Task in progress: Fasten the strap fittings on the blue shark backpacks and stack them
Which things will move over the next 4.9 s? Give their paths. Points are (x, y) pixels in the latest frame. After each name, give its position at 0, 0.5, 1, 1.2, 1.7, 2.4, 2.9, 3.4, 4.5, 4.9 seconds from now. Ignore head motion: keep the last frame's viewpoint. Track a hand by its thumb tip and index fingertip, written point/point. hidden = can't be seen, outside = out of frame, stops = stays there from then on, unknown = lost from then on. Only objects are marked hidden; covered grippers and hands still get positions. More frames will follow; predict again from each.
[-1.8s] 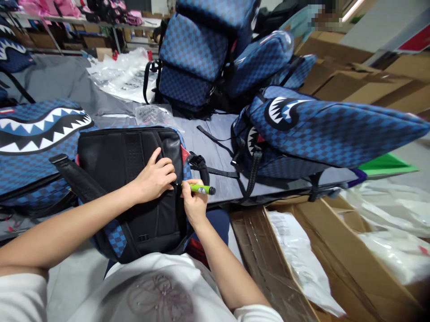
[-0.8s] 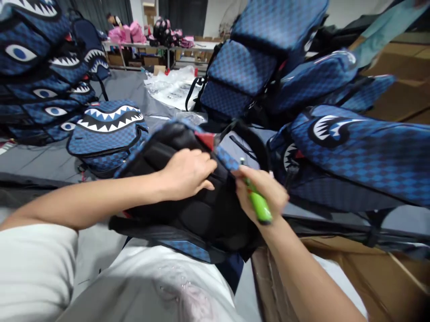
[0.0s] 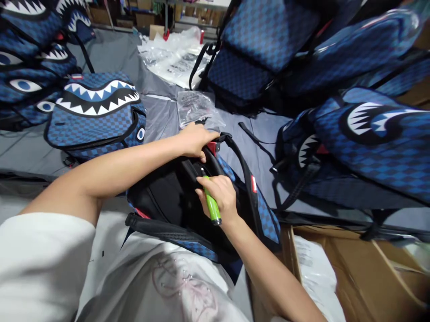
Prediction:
blue checkered shark backpack: (195, 206) (198, 200) (197, 199) (197, 198) (194, 200) (194, 197) (193, 196) (194, 196) (191, 195) (190, 196)
green pen-shaped tool: (212, 206) (224, 201) (230, 191) (227, 188) (220, 171) (219, 174) (219, 172) (217, 171) (212, 169) (218, 172)
left hand: (203, 158)/(217, 135) (200, 168)/(233, 133) (200, 170)/(235, 138) (203, 165)/(234, 137) (202, 162)/(224, 127) (203, 163)/(230, 129) (206, 154)/(228, 128) (208, 155)/(226, 129) (203, 152)/(218, 129) (203, 151)/(217, 130)
right hand: (199, 186)/(195, 178) (210, 193)/(213, 177) (216, 183)/(221, 170) (216, 183)/(215, 170) (211, 174)/(208, 171) (210, 172)/(207, 167) (211, 171)/(206, 165) (209, 171)/(204, 166) (205, 166)/(204, 165) (208, 170)/(206, 166)

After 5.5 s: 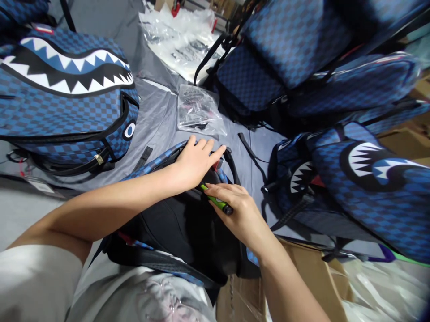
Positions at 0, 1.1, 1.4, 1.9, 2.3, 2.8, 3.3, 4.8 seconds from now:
blue checkered shark backpack: (180, 222) (174, 228) (182, 213) (178, 216) (178, 227) (178, 241) (188, 241) (184, 223)
green pen-shaped tool: (217, 200) (213, 198) (211, 201) (174, 225) (167, 230) (174, 230) (195, 212) (187, 189)
left hand: (204, 167)/(223, 146) (203, 170)/(222, 146) (195, 171)/(223, 148) (157, 175)/(173, 129) unknown
right hand: (209, 196)/(200, 192) (209, 197)/(204, 190) (207, 203)/(202, 192) (166, 230)/(169, 221) (157, 237)/(156, 222) (167, 234)/(162, 225) (190, 211)/(183, 201) (180, 188)/(174, 178)

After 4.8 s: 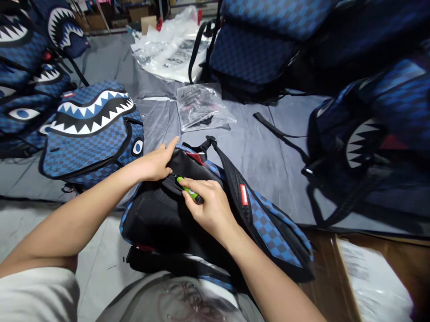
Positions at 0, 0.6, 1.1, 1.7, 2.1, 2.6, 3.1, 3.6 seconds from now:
blue checkered shark backpack: (198, 225) (199, 224) (198, 221) (198, 221) (180, 214) (189, 199) (192, 200) (191, 203)
green pen-shaped tool: (190, 191) (188, 190) (192, 190) (188, 190) (176, 188) (179, 188) (185, 187) (232, 167)
right hand: (183, 191)/(175, 183) (182, 189)/(177, 181) (183, 188)/(176, 181) (181, 188)/(174, 181) (173, 192)/(167, 184) (175, 191)/(170, 180) (176, 190)/(171, 180) (228, 165)/(220, 158)

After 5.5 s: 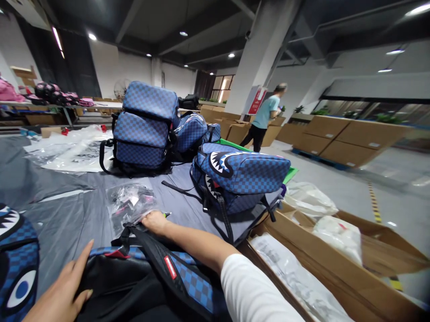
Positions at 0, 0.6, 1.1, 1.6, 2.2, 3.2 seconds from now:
blue checkered shark backpack: (148, 291) outside outside outside outside outside
green pen-shaped tool: hidden (171, 209) (167, 259) (147, 258) (116, 308) (186, 249)
black and pink tag card: hidden (149, 219) (117, 309) (116, 280) hidden hidden
left hand: (87, 282)/(87, 244) (92, 278)/(91, 241) (94, 320)/(111, 305) outside/(38, 296) outside/(45, 316) outside/(45, 299)

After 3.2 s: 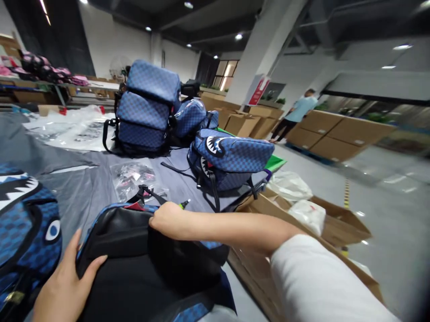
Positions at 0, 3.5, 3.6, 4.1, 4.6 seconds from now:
blue checkered shark backpack: (151, 273) hidden hidden (234, 125) (234, 125)
blue checkered shark backpack: (26, 237) outside outside (70, 239) (106, 240)
green pen-shaped tool: (183, 205) hidden hidden (174, 235) (165, 259)
left hand: (99, 255)/(77, 234) (33, 243)/(25, 261) outside unknown

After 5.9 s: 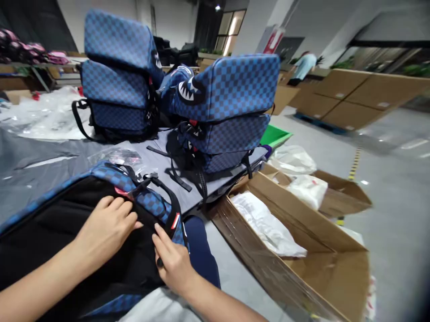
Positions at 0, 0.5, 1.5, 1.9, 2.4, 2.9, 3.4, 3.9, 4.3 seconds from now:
blue checkered shark backpack: (87, 241) (105, 248) (87, 252) (96, 238) (92, 235) (94, 235) (93, 235) (88, 239) (86, 243)
green pen-shaped tool: (160, 261) (157, 233) (145, 217) (158, 203) (153, 204) (151, 204) (149, 201) (149, 199) (148, 203)
left hand: (138, 215)/(128, 220) (123, 208)/(111, 205) (124, 218)/(117, 217) (133, 215)/(129, 213) stops
right hand: (161, 251)/(149, 230) (146, 232)/(139, 223) (135, 216)/(139, 208) (142, 199)/(145, 201) (139, 203)/(142, 207) stops

